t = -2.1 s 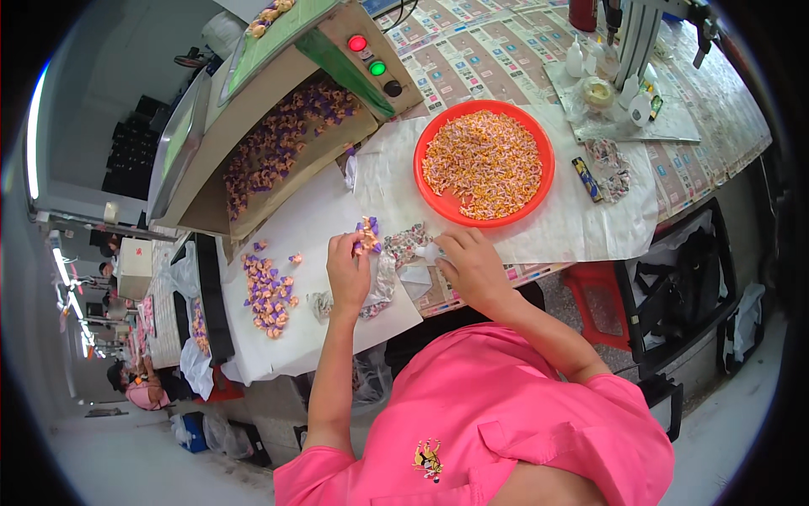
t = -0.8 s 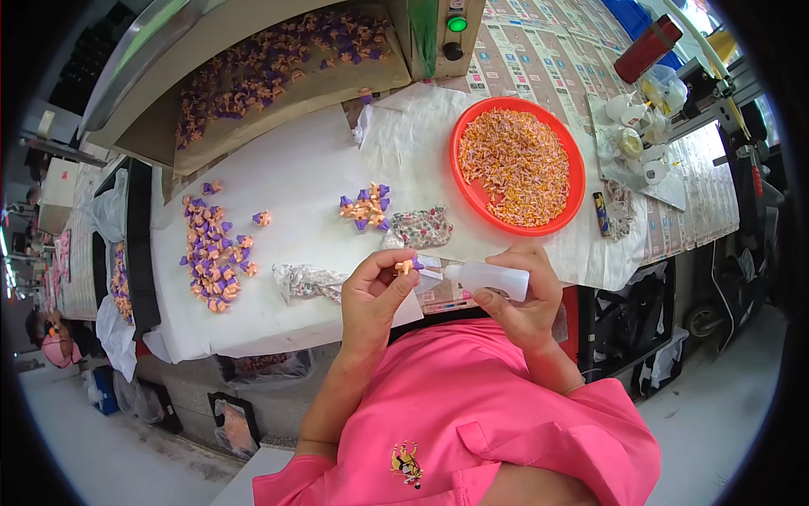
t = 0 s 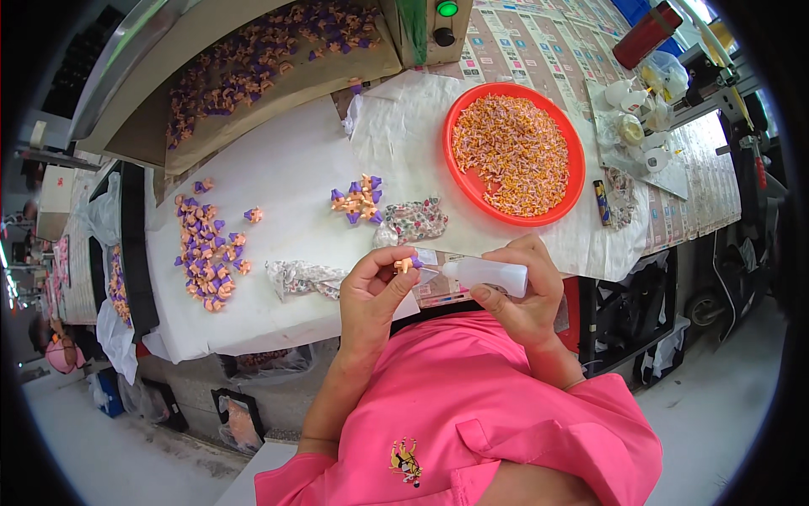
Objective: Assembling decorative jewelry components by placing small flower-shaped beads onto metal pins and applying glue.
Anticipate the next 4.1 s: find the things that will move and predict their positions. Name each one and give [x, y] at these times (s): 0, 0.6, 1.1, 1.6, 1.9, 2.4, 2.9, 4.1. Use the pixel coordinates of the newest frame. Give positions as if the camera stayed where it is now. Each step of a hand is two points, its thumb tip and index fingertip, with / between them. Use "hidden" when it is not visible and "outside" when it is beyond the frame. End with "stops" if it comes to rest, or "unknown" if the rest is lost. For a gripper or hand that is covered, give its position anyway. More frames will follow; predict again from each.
white plastic glue bottle: [488, 275] [489, 274] [470, 250] [455, 240] [459, 229] stops
left hand: [413, 274]/[407, 249] [415, 274]/[409, 251] [399, 270]/[393, 247] [399, 263]/[396, 243] [406, 265]/[402, 243] [407, 262]/[403, 240] [412, 264]/[410, 244] [421, 271]/[423, 255]
right hand: [471, 291]/[488, 258] [472, 289]/[491, 257] [464, 256]/[476, 235] [472, 240]/[480, 221] [510, 178]/[506, 164] [502, 173]/[499, 170] [501, 175]/[502, 172] [435, 268]/[446, 254]

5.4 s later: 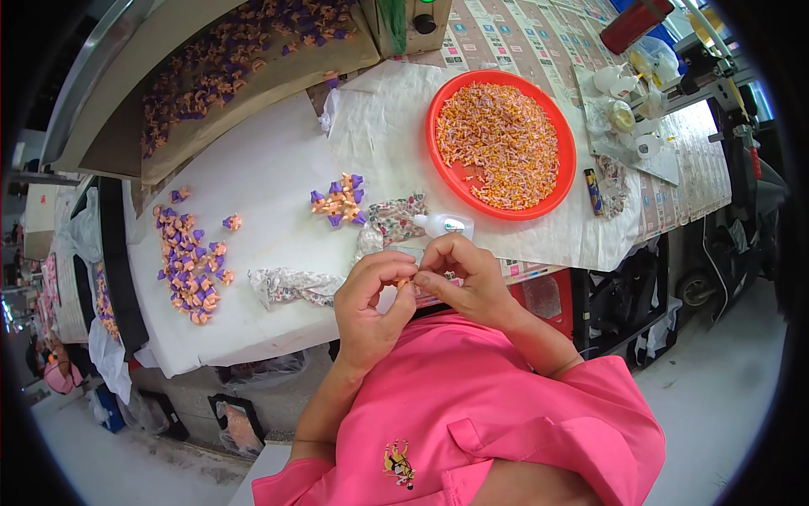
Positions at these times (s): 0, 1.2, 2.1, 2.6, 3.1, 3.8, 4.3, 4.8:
white plastic glue bottle: [446, 226] [446, 226] [446, 226] [446, 226] [446, 225] [441, 238] [454, 247] [466, 257]
purple and peach figurine: [404, 283] [363, 271] [282, 252] [263, 241] [248, 239] stops
purple and peach figurine: hidden hidden hidden hidden hidden [313, 198] [316, 216] [380, 245]
left hand: [408, 287]/[412, 269] [367, 278]/[361, 261] [258, 263]/[257, 247] [261, 245]/[257, 234] [244, 248]/[242, 233] [306, 211]/[302, 189] [318, 217]/[311, 207] [377, 250]/[371, 235]
right hand: [420, 279]/[427, 264] [423, 277]/[425, 266] [418, 274]/[420, 264] [432, 265]/[434, 257] [462, 222]/[465, 202] [439, 254]/[447, 222] [445, 262]/[451, 229] [455, 272]/[475, 237]

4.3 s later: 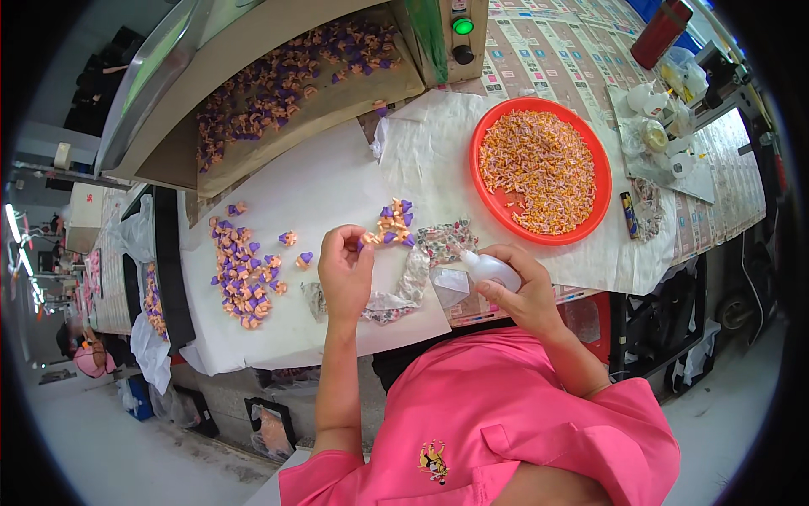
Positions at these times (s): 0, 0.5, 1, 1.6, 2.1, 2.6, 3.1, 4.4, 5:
white plastic glue bottle: [492, 271] [501, 281] [500, 281] [499, 283] [503, 281] [503, 280] [497, 279] [467, 260] [467, 260]
purple and peach figurine: [368, 240] [424, 269] [429, 271] [431, 270] [432, 269] [431, 269] [429, 270] [434, 285] [446, 280]
left hand: [369, 242]/[363, 232] [420, 273]/[416, 259] [426, 274]/[422, 260] unknown
right hand: [479, 285]/[486, 256] [486, 294]/[503, 264] [486, 293]/[502, 265] [489, 293]/[503, 264] [493, 290]/[509, 261] [493, 288]/[508, 261] [489, 286]/[500, 261] [531, 208]/[528, 200] [492, 257]/[494, 243]

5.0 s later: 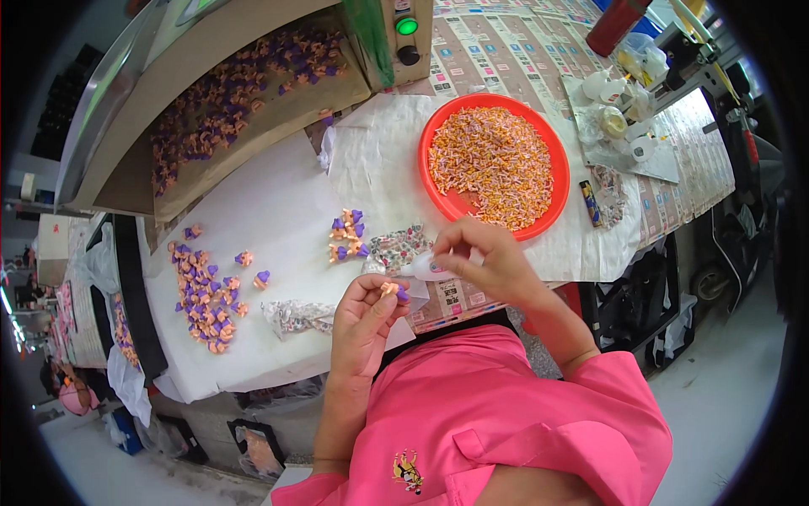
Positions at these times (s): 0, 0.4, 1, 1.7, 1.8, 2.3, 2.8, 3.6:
purple and peach figurine: [394, 292] [401, 295] [401, 296] [403, 297] [404, 298] [411, 295] [406, 294] [370, 296]
tiny orange and pink pin piece: [434, 263] [409, 292] [410, 292] [414, 295] [414, 294] [418, 291] hidden hidden
left hand: [388, 296]/[384, 281] [396, 297]/[394, 284] [401, 301]/[393, 289] [405, 304]/[395, 290] [404, 303]/[397, 292] [407, 298]/[403, 289] [400, 295]/[400, 281] [382, 307]/[365, 296]
right hand: [441, 264]/[441, 249] [416, 295]/[417, 283] [418, 295]/[424, 284] [421, 296]/[431, 285] [421, 295]/[430, 284] [424, 289]/[428, 278] [427, 297]/[421, 287] [429, 295]/[421, 290]

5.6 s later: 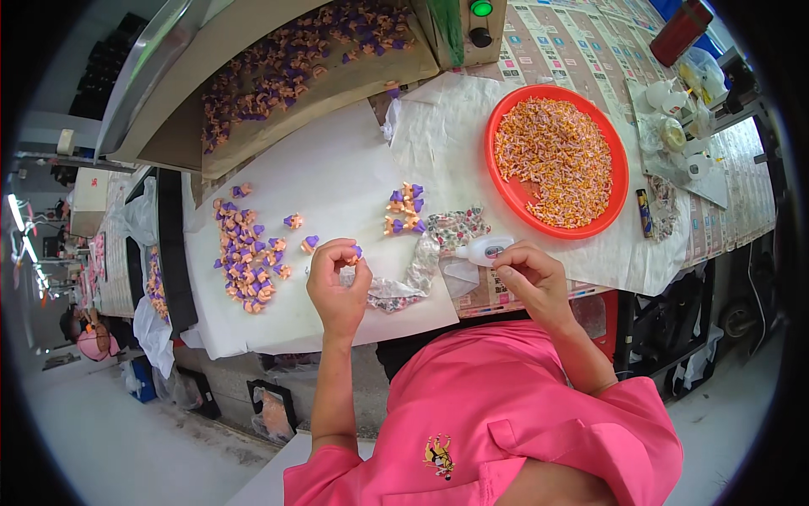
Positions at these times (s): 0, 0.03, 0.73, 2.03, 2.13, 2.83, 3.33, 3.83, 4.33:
white plastic glue bottle: [487, 250] [487, 250] [492, 248] [524, 277] [524, 276] [524, 275] [522, 266] [500, 251] [505, 241]
purple and peach figurine: [355, 252] [355, 252] hidden [335, 243] stops
purple and peach figurine: hidden hidden [403, 223] [453, 259] [452, 259] [457, 259] [448, 256] [444, 257] [454, 263]
left hand: [361, 262]/[353, 252] [361, 262]/[352, 252] [374, 239]/[370, 227] [461, 267]/[451, 249] [460, 267]/[450, 249] [463, 267]/[455, 251] [454, 262]/[446, 246] [447, 262]/[438, 246] [457, 270]/[449, 253]

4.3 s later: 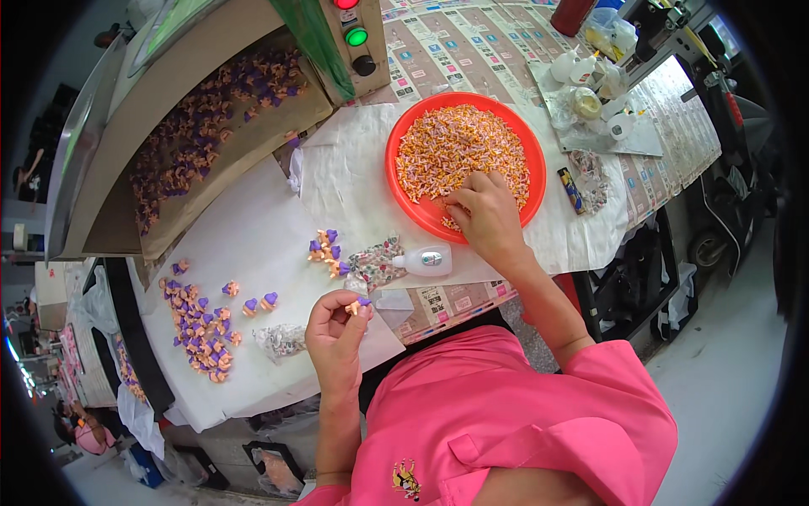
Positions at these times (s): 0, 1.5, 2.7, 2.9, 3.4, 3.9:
purple and peach figurine: [358, 305] [396, 313] [409, 353] [407, 357] [368, 345] [291, 309]
left hand: [364, 311]/[352, 296] [399, 319]/[392, 299] [416, 352]/[407, 341] [412, 355]/[405, 347] [377, 350]/[368, 342] [295, 311]/[291, 303]
right hand: [457, 209]/[456, 202] [411, 308]/[405, 304] [433, 344]/[430, 332] [434, 349]/[429, 340] [432, 345]/[433, 336] [441, 330]/[442, 322]

